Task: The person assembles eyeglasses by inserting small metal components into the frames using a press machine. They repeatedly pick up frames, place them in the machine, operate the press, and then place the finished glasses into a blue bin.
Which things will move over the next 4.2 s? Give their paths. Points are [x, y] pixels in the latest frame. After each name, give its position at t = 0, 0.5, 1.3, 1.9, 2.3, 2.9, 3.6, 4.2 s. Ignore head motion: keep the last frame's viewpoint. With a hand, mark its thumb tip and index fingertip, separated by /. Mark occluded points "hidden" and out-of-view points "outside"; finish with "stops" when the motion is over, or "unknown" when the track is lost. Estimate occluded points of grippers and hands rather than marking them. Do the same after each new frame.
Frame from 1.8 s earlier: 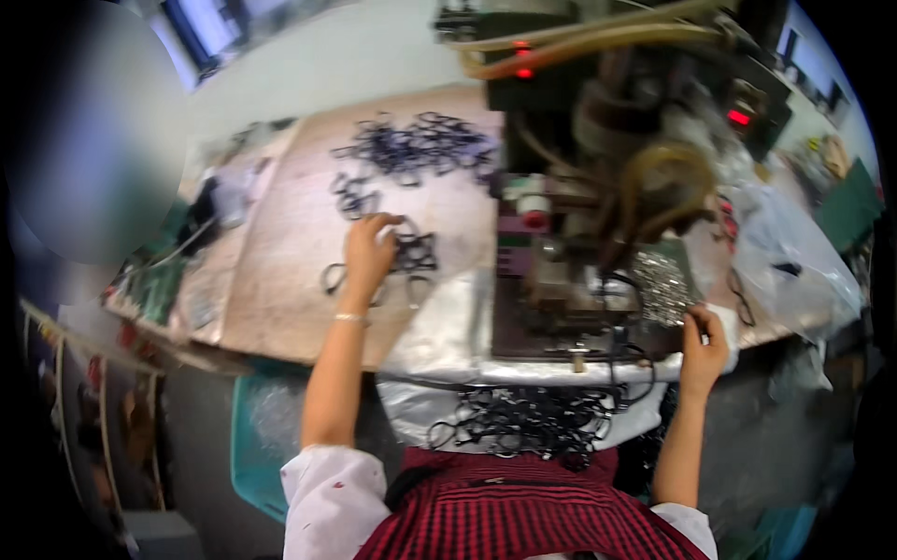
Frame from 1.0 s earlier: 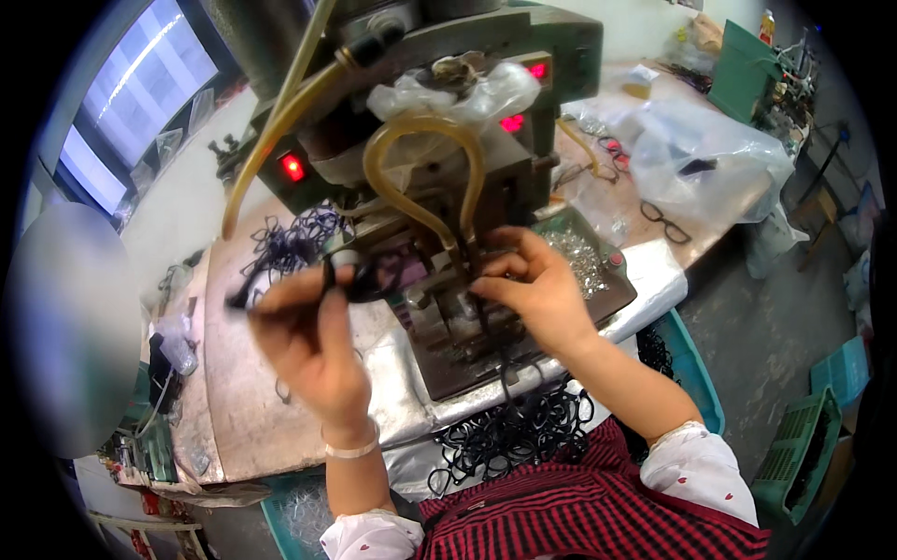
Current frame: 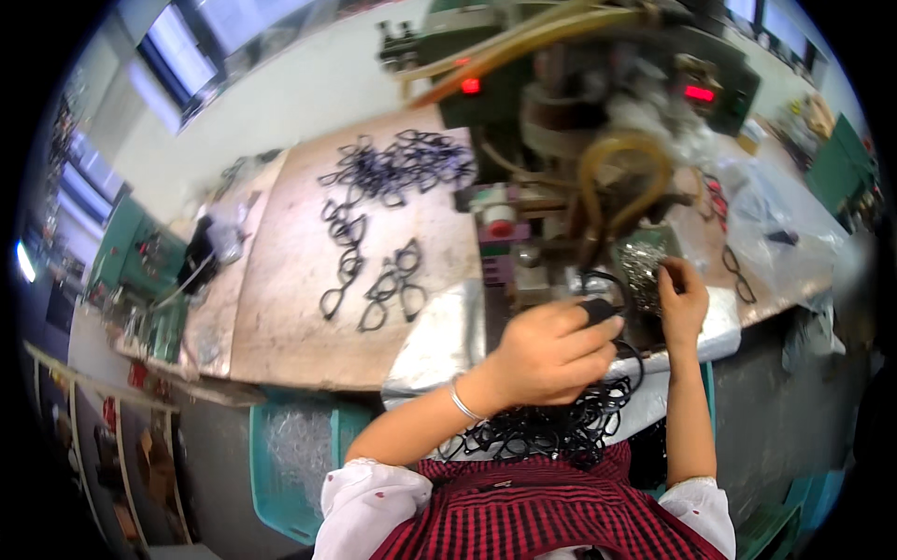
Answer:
black eyeglass frame: [378, 301] [364, 307] [425, 287] [521, 314] [501, 280] [453, 199] [558, 388] [581, 338]
left hand: [594, 361]/[607, 350] [354, 300]/[352, 300] [417, 274]/[426, 276] [526, 314]/[526, 303] [441, 271]/[440, 253] [471, 201]/[466, 179] [557, 349]/[570, 366] [575, 315]/[596, 340]
right hand: [664, 270]/[665, 264] [642, 272]/[644, 262] [598, 267]/[609, 227] [581, 268]/[605, 224] [562, 267]/[570, 252] [584, 268]/[604, 231] [762, 260]/[767, 244] [655, 279]/[663, 277]

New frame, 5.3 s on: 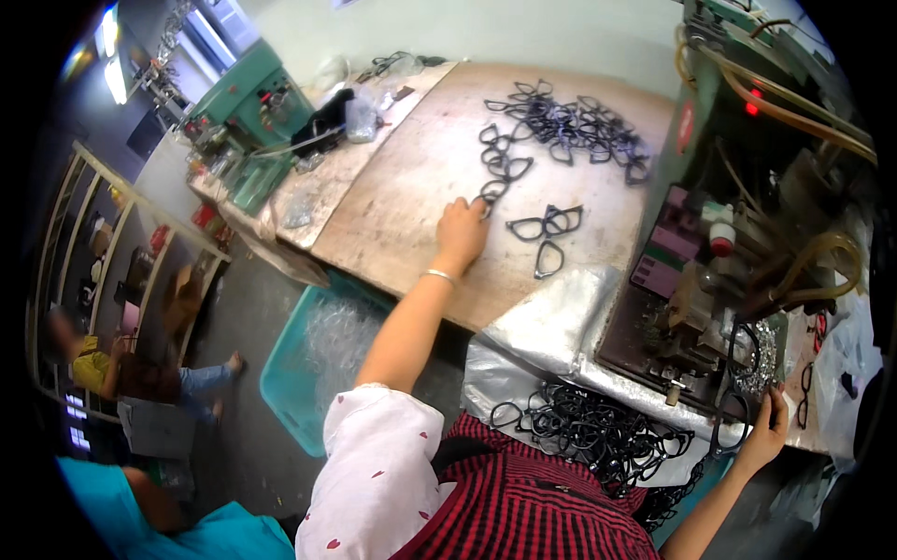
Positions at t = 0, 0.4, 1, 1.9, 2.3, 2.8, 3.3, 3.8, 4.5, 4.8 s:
black eyeglass frame: [489, 197] [536, 195] [740, 271] [740, 385] [728, 390] [728, 390] [728, 390] hidden hidden hidden
black eyeglass frame: [544, 224] [544, 224] [544, 224] [544, 224] [544, 224] [544, 224] [567, 213] [720, 402] [731, 390] [738, 390]
black eyeglass frame: hidden hidden hidden hidden hidden hidden hidden [551, 178] [551, 178] [511, 153]
left hand: [485, 219]/[476, 213] [529, 211]/[526, 207] [706, 279]/[703, 254] [715, 396]/[725, 392] [625, 418]/[657, 433] [529, 221]/[560, 219] [579, 226]/[571, 202] [713, 372]/[711, 397] [700, 384]/[698, 404] [522, 174]/[523, 167]
right hand: [768, 402]/[773, 392] [746, 316]/[764, 289] [743, 319]/[770, 287] [774, 356]/[775, 353] [770, 360]/[773, 354] [761, 395]/[767, 387] [747, 320]/[767, 287] [758, 363]/[770, 353] [764, 342]/[771, 332] [769, 352]/[774, 345]

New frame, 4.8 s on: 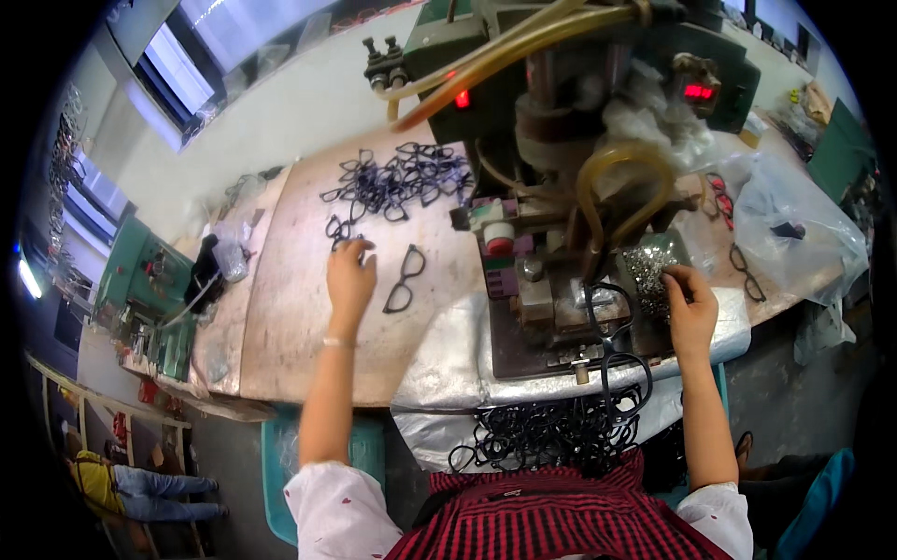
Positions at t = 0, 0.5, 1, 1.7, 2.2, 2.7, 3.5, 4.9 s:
black eyeglass frame: [405, 279] [405, 279] [425, 287] [612, 345] [600, 332] [591, 345] [577, 364] hidden
black eyeglass frame: [348, 245] [380, 278] [459, 279] [459, 279] [459, 279] [398, 279] [359, 279] [594, 363]
left hand: [371, 254]/[370, 247] [385, 297]/[380, 291] [416, 285]/[407, 278] [595, 360]/[599, 363] [593, 355]/[604, 355] [363, 337]/[362, 328] [364, 280]/[361, 271] [478, 338]/[484, 330]
right hand: [669, 281]/[670, 272] [677, 332]/[678, 320] [600, 279]/[611, 240] [662, 294]/[669, 283] [633, 273]/[635, 261] [604, 270]/[610, 259] [574, 286]/[586, 242] [660, 279]/[662, 271]

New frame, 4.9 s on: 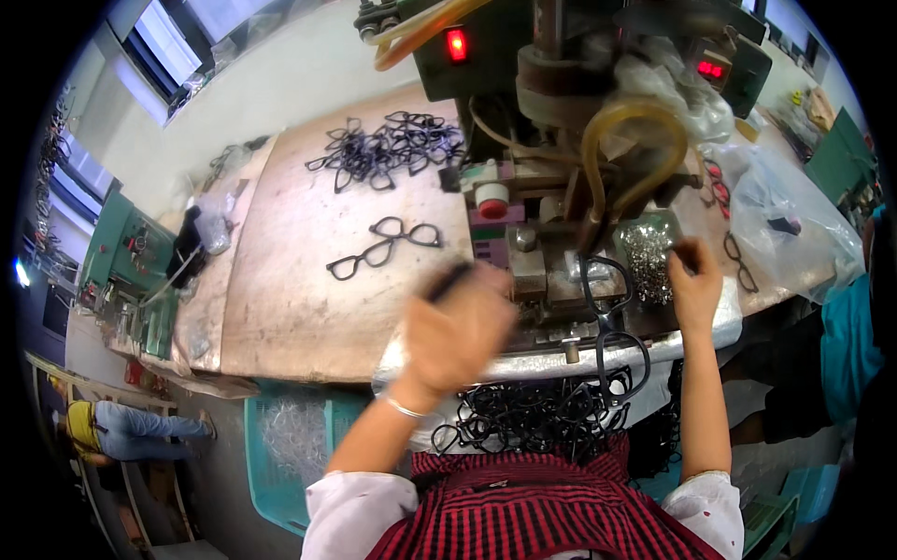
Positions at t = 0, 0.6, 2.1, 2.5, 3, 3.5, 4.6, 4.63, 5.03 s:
black eyeglass frame: [362, 259] [369, 233] [600, 314] [598, 323] [597, 333] [595, 343] hidden hidden hidden
black eyeglass frame: [406, 232] [406, 232] [406, 232] [405, 239] [401, 253] [394, 278] [617, 330] [619, 330] [602, 336]
bunch of black eyeglass frames: [385, 150] [385, 150] [385, 150] [385, 150] [385, 150] [385, 150] [385, 150] [385, 150] [369, 187]
left hand: [484, 301]/[491, 291] [390, 230]/[384, 221] [579, 348]/[590, 338] [362, 271]/[367, 258] [345, 286]/[347, 280] [385, 289]/[369, 268] [608, 359]/[611, 347] [607, 362]/[609, 349] [385, 168]/[391, 144]
right hand: [669, 256]/[671, 248] [681, 324]/[684, 315] [654, 257]/[657, 251] [652, 260]/[654, 250] [685, 301]/[688, 291] [590, 256]/[602, 216] [663, 256]/[666, 250] [663, 256]/[665, 249] [634, 256]/[639, 246]

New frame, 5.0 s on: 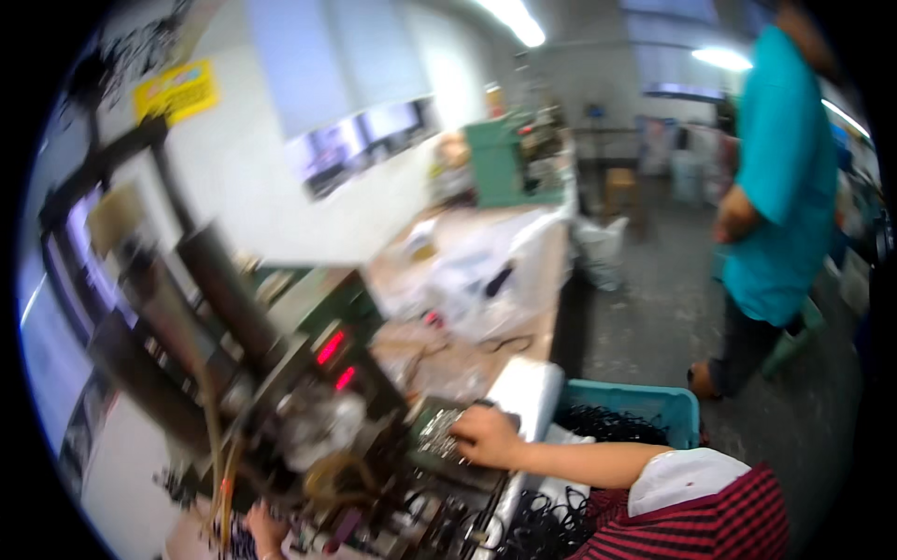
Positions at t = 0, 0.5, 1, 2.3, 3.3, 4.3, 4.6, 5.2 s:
black eyeglass frame: hidden hidden outside [459, 513] [440, 531] hidden hidden hidden
black eyeglass frame: hidden hidden hidden hidden outside [295, 535] [395, 548] [434, 496]
bunch of black eyeglass frames: [266, 547] [282, 557] outside stops
left hand: [272, 519]/[260, 499] outside/[315, 554] outside/[297, 553] [474, 520]/[472, 501] outside [295, 547]/[280, 543] [428, 558]/[425, 552] [473, 510]/[458, 507]
right hand: [460, 442]/[456, 434] [469, 437]/[466, 430] [405, 487]/[389, 454] [463, 439]/[461, 430] [476, 441]/[473, 436] [399, 493]/[383, 453] [431, 492]/[397, 464] [460, 427]/[446, 421]

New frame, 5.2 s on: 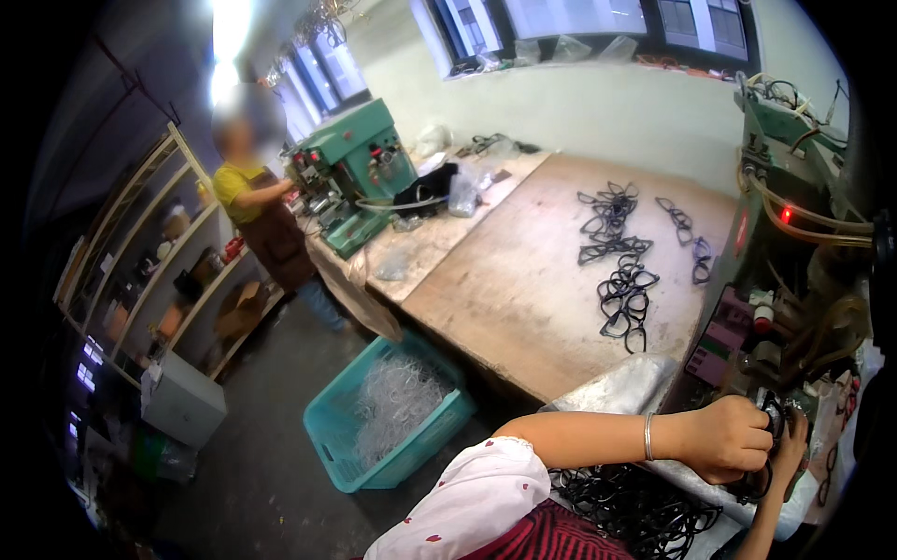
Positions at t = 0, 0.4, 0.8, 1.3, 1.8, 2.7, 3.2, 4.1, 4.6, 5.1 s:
black eyeglass frame: [631, 325] [631, 325] [621, 302] [637, 318] [739, 290] [745, 431] [747, 422] [758, 415] [734, 450] [754, 457]
left hand: [732, 473]/[744, 460] [695, 429]/[705, 418] [645, 319]/[634, 316] [648, 321]/[644, 313] [742, 305]/[745, 283] [741, 455]/[748, 456] [741, 460]/[748, 453] [742, 464]/[749, 452] [727, 456]/[738, 460] [714, 478]/[734, 469]
right hand: [781, 441]/[789, 425] [793, 442]/[802, 432] [797, 423]/[802, 418] [772, 401]/[790, 387] [772, 392]/[796, 362] [773, 422]/[781, 419] [774, 425]/[780, 423] [777, 428]/[780, 430] [807, 440]/[810, 437] [786, 451]/[791, 447]

